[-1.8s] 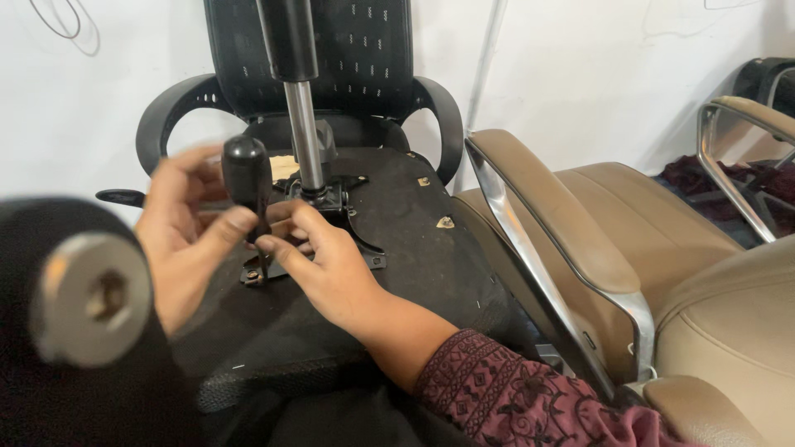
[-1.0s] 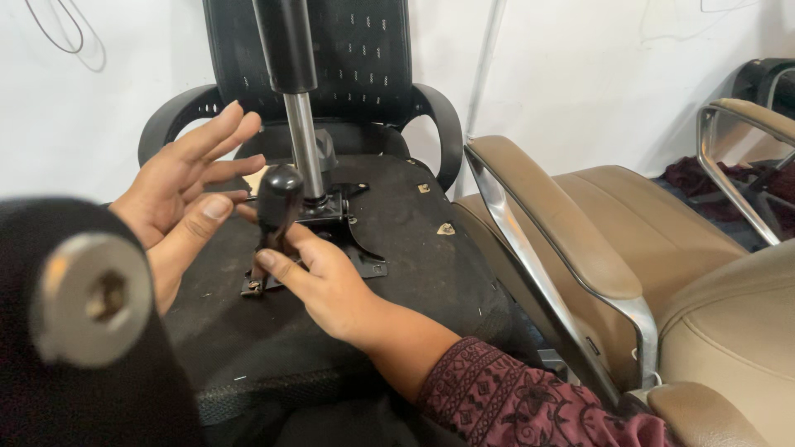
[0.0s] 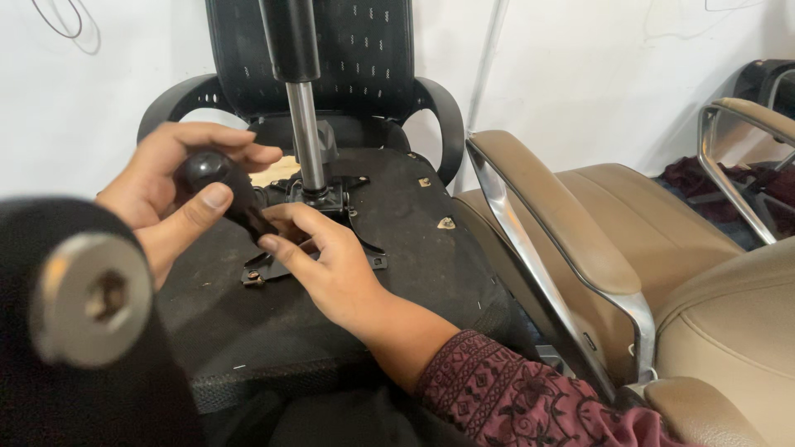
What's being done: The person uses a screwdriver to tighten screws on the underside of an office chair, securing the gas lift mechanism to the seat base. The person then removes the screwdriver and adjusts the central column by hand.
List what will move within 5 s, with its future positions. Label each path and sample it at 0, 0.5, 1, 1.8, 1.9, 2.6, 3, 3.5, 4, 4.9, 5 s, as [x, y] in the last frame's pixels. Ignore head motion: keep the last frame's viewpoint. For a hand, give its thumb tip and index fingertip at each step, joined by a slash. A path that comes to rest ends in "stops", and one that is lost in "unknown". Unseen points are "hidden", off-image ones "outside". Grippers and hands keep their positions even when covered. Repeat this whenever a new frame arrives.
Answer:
black-handled screwdriver: [234, 201] [247, 203] [251, 205] [253, 199] [250, 201] [249, 203] [253, 211] [247, 214] [246, 209] stops
left hand: [230, 192]/[239, 142] [250, 214]/[243, 149] [260, 218]/[248, 158] [239, 199]/[245, 151] [247, 205]/[236, 155] [245, 209]/[237, 158] [249, 220]/[251, 169] [242, 221]/[229, 170] [246, 216]/[249, 167] [253, 226]/[236, 167] [253, 226]/[238, 164]
right hand: [266, 243]/[261, 222] [260, 251]/[276, 225] [266, 258]/[282, 227] [272, 248]/[269, 222] [268, 253]/[265, 218] [266, 255]/[273, 222] [264, 262]/[280, 229] [271, 261]/[277, 228] [262, 258]/[271, 230] [268, 260]/[279, 230] [265, 259]/[271, 232]

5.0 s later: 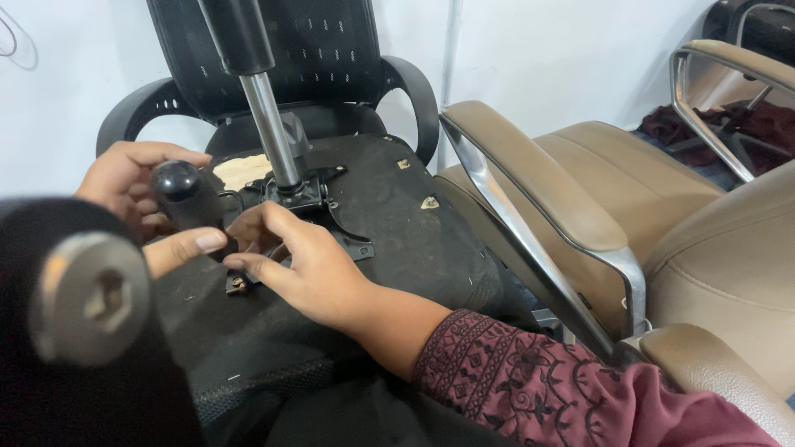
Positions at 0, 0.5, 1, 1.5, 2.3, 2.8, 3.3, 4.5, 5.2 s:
left hand: [218, 232]/[192, 170] [204, 220]/[169, 166] [202, 220]/[172, 170] [202, 212]/[185, 169] [231, 240]/[210, 193] [224, 239]/[218, 192] [199, 210]/[184, 161] [191, 208]/[189, 160] [206, 229]/[205, 168]
right hand: [234, 265]/[238, 237] [236, 255]/[235, 233] [241, 262]/[236, 239] [251, 268]/[236, 230] [243, 266]/[237, 228] [235, 267]/[238, 219] [233, 262]/[244, 226] [233, 259]/[222, 225] [231, 261]/[228, 235]

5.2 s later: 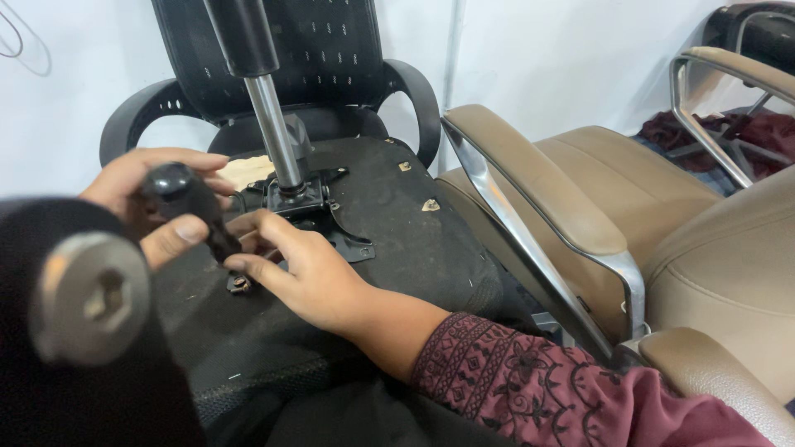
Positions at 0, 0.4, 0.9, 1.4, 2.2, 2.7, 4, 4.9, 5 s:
black-handled screwdriver: [202, 216] [207, 216] [209, 216] [195, 211] [181, 220] [184, 220] [184, 224] [177, 226] [174, 218]
small metal screw: [238, 282] [238, 282] [238, 282] [238, 282] [203, 300] [213, 298] [218, 298] stops
left hand: [209, 230]/[209, 170] [212, 235]/[208, 177] [200, 222]/[203, 175] [198, 224]/[191, 169] [173, 204]/[189, 172] [202, 232]/[208, 196] [189, 236]/[191, 197] [197, 240]/[183, 192] [198, 238]/[189, 194]
right hand: [234, 262]/[231, 237] [238, 265]/[236, 227] [241, 258]/[222, 233] [225, 258]/[214, 240] [144, 178]/[153, 158] [136, 194]/[108, 148] [136, 195]/[113, 166] [148, 204]/[138, 186] [143, 192]/[114, 151]

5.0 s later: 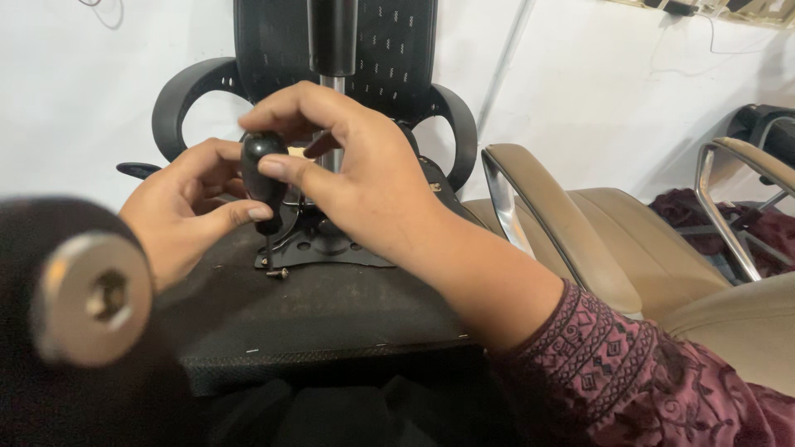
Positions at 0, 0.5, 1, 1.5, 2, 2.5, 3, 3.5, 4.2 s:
black-handled screwdriver: [265, 191] [268, 193] [272, 203] [278, 199] [293, 194] [297, 180] [296, 178] [298, 188] [295, 190]
small metal screw: [278, 272] [278, 272] [297, 271] [301, 261] [298, 262] [298, 262] [298, 260] [310, 257] [310, 262]
left hand: [270, 213]/[268, 171] [265, 222]/[267, 179] [269, 234]/[266, 196] [278, 218]/[269, 179] [292, 214]/[288, 178] [291, 202]/[291, 165] [288, 196]/[288, 155] [290, 201]/[288, 160] [267, 171]/[281, 148]
right hand: [264, 165]/[247, 123] [258, 170]/[249, 122] [264, 192]/[247, 150] [263, 183]/[240, 143] [283, 181]/[271, 152] [292, 156]/[278, 129] [298, 145]/[285, 120] [283, 169]/[285, 141] [290, 162]/[273, 132]

